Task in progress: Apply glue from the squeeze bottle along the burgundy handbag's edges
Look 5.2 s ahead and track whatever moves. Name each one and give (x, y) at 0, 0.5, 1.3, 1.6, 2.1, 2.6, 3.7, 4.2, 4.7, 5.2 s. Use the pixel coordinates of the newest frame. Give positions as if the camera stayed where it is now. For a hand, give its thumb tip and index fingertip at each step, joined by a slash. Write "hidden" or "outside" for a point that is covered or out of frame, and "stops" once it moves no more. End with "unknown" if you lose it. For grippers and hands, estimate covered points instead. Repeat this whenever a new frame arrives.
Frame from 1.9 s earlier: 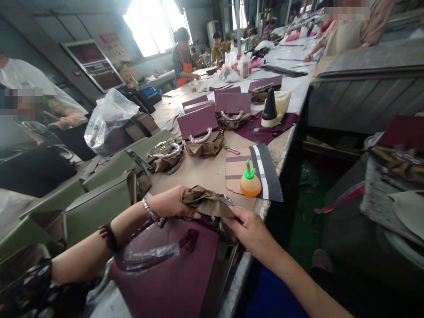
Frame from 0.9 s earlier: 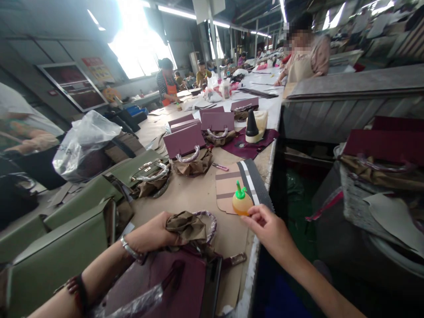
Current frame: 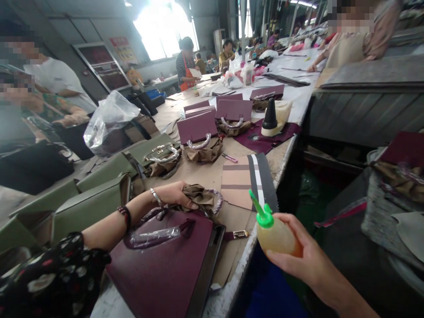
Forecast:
glue squeeze bottle with green nozzle: (275, 236) (273, 261) (259, 238) (259, 235) (261, 239) (260, 247) (261, 246) (261, 254) (261, 252) (261, 249)
right hand: (267, 249)/(269, 224) (271, 270)/(266, 242) (265, 241)/(250, 229) (259, 240)/(252, 226) (261, 243)/(253, 230) (264, 249)/(253, 236) (263, 249)/(254, 238) (263, 254)/(252, 241) (262, 254)/(254, 239) (263, 252)/(255, 235)

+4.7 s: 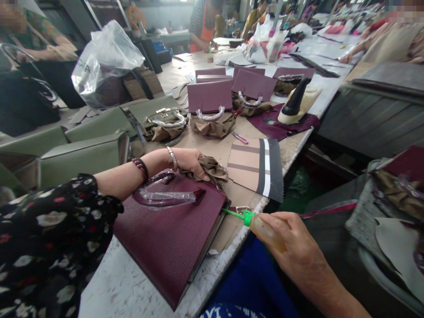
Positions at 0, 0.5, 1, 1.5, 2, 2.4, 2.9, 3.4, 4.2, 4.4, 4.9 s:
burgundy handbag with brown lining: (173, 225) (173, 226) (172, 224) (175, 209) (173, 210) (171, 211) (167, 185) (185, 177) (189, 173) stops
glue squeeze bottle with green nozzle: (267, 230) (267, 227) (248, 271) (261, 257) (266, 251) (247, 260) (258, 263) (256, 218) (258, 210) (265, 205) (258, 210)
left hand: (207, 183)/(209, 177) (207, 183)/(209, 178) (207, 183)/(208, 177) (200, 166)/(205, 157) (198, 169)/(199, 161) (196, 171)/(197, 163) (178, 156)/(177, 145) (185, 152)/(186, 145) (196, 146)/(192, 142) stops
right hand: (267, 232)/(261, 217) (267, 230)/(263, 214) (253, 275)/(240, 255) (260, 256)/(255, 238) (263, 251)/(262, 232) (248, 262)/(241, 245) (255, 266)/(254, 241) (252, 219)/(254, 205) (256, 212)/(253, 200) (262, 208)/(259, 194) (255, 212)/(251, 201)

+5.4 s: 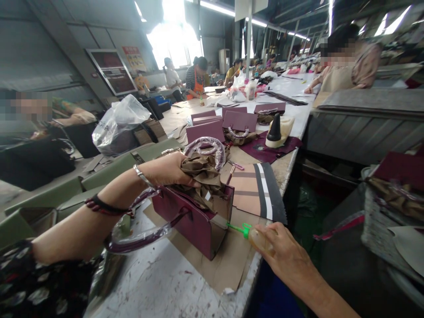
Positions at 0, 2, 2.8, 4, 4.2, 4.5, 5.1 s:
burgundy handbag with brown lining: (195, 211) (192, 242) (190, 243) (186, 258) (186, 260) (188, 261) (191, 256)
glue squeeze bottle with green nozzle: (261, 239) (264, 263) (265, 256) (264, 274) (264, 270) (267, 272) (267, 275)
left hand: (199, 188)/(199, 182) (177, 229)/(183, 221) (178, 228)/(183, 220) (173, 244)/(183, 232) (171, 244)/(183, 233) (172, 250)/(182, 244) (173, 256)/(191, 238)
right hand: (261, 243)/(255, 230) (263, 265)/(255, 247) (264, 263)/(257, 245) (264, 283)/(254, 260) (265, 280)/(256, 258) (267, 279)/(259, 257) (268, 283)/(258, 260)

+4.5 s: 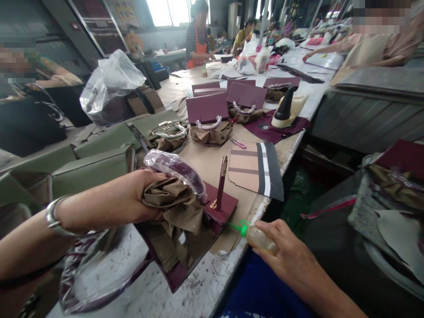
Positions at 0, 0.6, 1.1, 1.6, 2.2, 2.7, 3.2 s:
glue squeeze bottle with green nozzle: (260, 239) (260, 242) (261, 246) (262, 259) (262, 251) (260, 274) (261, 277)
left hand: (170, 214)/(180, 209) (172, 219)/(189, 205) (169, 221)/(180, 214) (171, 222)/(189, 205) (170, 221)/(187, 208) (171, 224)/(188, 214) (172, 223)/(195, 208)
right hand: (259, 245)/(254, 227) (260, 248)/(253, 229) (260, 255)/(253, 235) (261, 268)/(253, 243) (262, 258)/(257, 236) (258, 285)/(253, 255) (258, 283)/(255, 256)

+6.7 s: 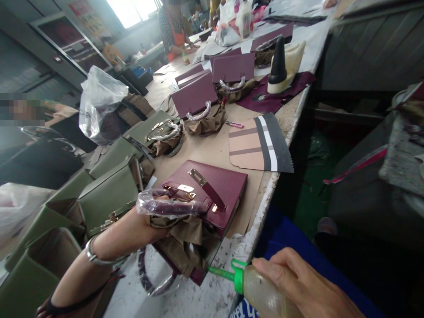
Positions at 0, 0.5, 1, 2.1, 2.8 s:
burgundy handbag with brown lining: (197, 212) (197, 211) (198, 210) (198, 207) (196, 200)
glue squeeze bottle with green nozzle: (266, 295) (267, 284) (268, 276) (273, 214) (276, 197)
left hand: (177, 223)/(191, 206) (176, 222)/(188, 207) (175, 220)/(190, 209) (175, 220)/(188, 202) (180, 210)/(193, 193)

